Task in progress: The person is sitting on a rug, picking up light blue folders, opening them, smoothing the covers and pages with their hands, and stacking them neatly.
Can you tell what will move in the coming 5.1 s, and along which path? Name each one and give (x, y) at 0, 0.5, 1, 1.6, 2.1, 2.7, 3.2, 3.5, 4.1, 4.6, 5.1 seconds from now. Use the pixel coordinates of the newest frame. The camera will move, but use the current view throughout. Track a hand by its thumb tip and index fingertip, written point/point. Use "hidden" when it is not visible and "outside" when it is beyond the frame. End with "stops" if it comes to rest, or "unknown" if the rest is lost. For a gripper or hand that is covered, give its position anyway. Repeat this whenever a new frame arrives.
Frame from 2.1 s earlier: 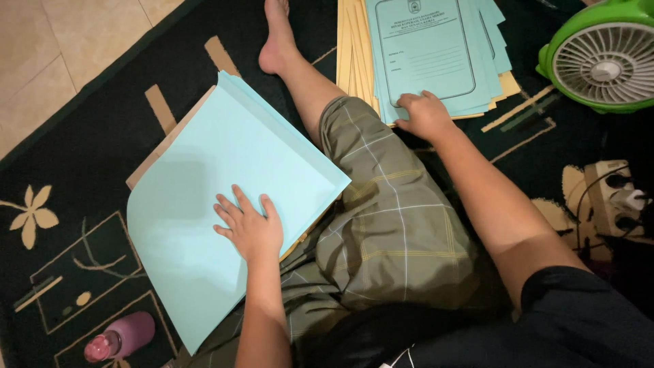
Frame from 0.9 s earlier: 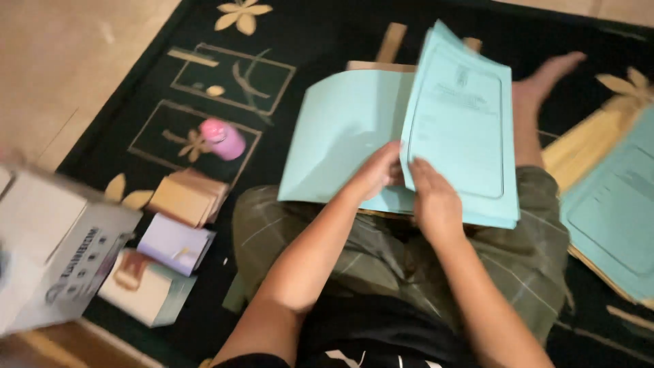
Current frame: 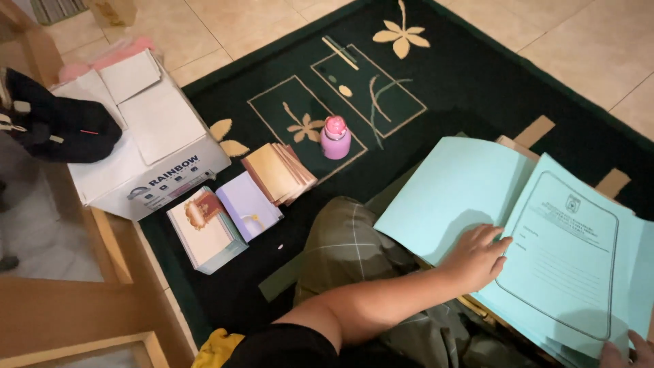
light blue printed folder: (564, 256) (572, 269) (576, 264) (591, 255) (554, 238) (531, 243) (522, 243) (523, 235) (515, 228) (522, 224) (518, 230)
left hand: (503, 259)/(511, 238) (502, 279)/(507, 255) (501, 280)/(506, 252) (493, 270)/(504, 251) (480, 218)/(495, 218) (514, 229)/(517, 207) (508, 240)/(515, 219) (514, 236)/(520, 215) (514, 234)/(518, 209) (521, 231)/(524, 207) (516, 232)/(517, 204)
right hand: (605, 342)/(630, 330) (617, 358)/(634, 343) (622, 361)/(642, 347) (563, 282)/(556, 267) (528, 269)/(524, 247) (510, 269)/(520, 252) (547, 282)/(581, 278) (582, 287)/(624, 291) (613, 254)/(643, 252) (604, 269)/(636, 266) (648, 229)/outside

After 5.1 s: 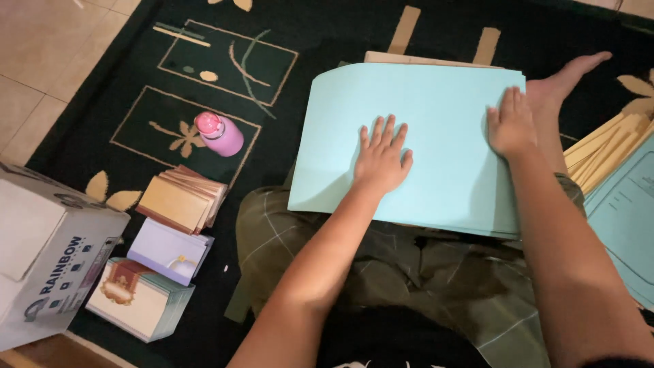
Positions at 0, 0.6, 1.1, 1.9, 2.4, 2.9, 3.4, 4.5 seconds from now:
light blue printed folder: (411, 146) (425, 150) (422, 149) (426, 147) (434, 144) (433, 133) (430, 138) (428, 140)
left hand: (407, 151)/(399, 123) (325, 125)/(308, 135) (313, 130)/(317, 129) (415, 164)/(408, 136) (418, 164)/(412, 138) (421, 122)/(413, 98) (414, 75)/(406, 54) (419, 147)/(412, 121)
right hand: (506, 92)/(555, 71) (533, 171)/(544, 164) (527, 164)/(537, 161) (527, 179)/(545, 162) (486, 173)/(513, 151) (485, 171)/(516, 149) (475, 173)/(504, 149) (477, 171)/(506, 148)

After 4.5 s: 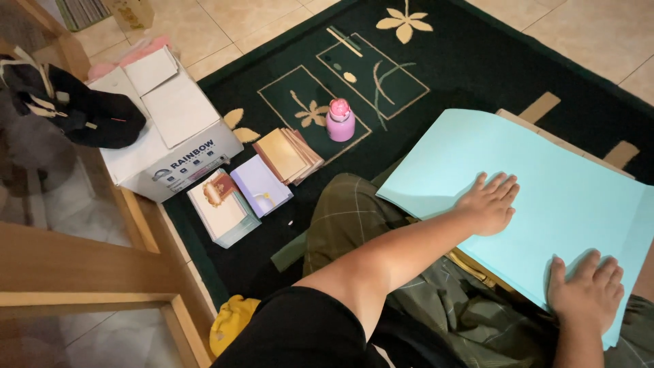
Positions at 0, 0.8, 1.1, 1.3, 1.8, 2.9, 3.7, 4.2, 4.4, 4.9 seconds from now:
left hand: (511, 208)/(514, 184) (512, 206)/(515, 182) (512, 207)/(515, 182) (512, 206)/(516, 182) (511, 205)/(514, 181) (511, 213)/(514, 190) (503, 202)/(503, 177) stops
right hand: (561, 261)/(602, 255) (561, 259)/(603, 254) (561, 259)/(603, 253) (561, 259)/(602, 254) (560, 258)/(601, 252) (573, 233)/(617, 226) (578, 233)/(619, 228) stops

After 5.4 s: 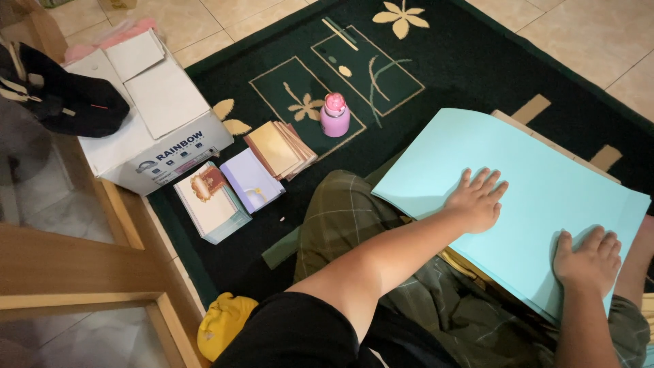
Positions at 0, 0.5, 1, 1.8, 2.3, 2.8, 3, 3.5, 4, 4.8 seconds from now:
light blue printed folder: (513, 206) (510, 205) (512, 205) (489, 206) (475, 207) (456, 222) (460, 213) (449, 207) (427, 198) (431, 200)
left hand: (498, 203)/(503, 181) (496, 203)/(501, 181) (497, 202)/(503, 180) (522, 239)/(528, 214) (517, 257)/(525, 231) (523, 263)/(530, 236) (526, 266)/(534, 242) (625, 353)/(635, 340) (629, 356)/(635, 339) (632, 352)/(636, 336)
right hand: (568, 234)/(607, 230) (567, 233)/(605, 228) (568, 232)/(605, 229) (578, 247)/(616, 246) (570, 261)/(607, 262) (598, 234)/(630, 234) (582, 291)/(618, 293) outside outside outside

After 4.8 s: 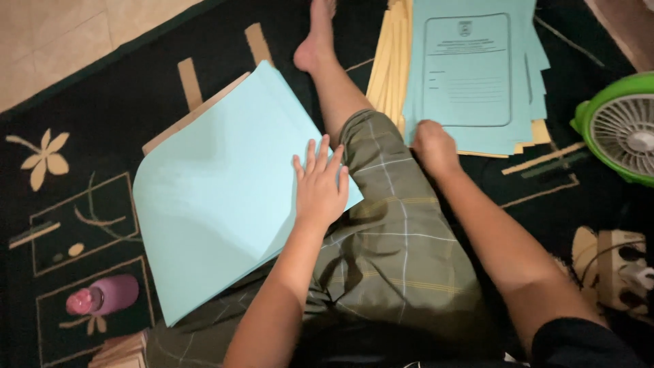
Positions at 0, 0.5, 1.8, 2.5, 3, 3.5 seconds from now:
light blue printed folder: (240, 189) (239, 160) stops
light blue printed folder: (466, 70) (373, 93) (304, 127) (293, 132) stops
left hand: (344, 168)/(341, 147) (305, 164)/(318, 147) (241, 237)/(224, 209) (237, 246)/(221, 217) (240, 244)/(226, 213) (243, 247)/(229, 216)
right hand: (421, 135)/(421, 130) (351, 175)/(343, 165) (351, 171)/(354, 150) (345, 177)/(340, 154) (344, 178)/(339, 155) (338, 181)/(339, 156)

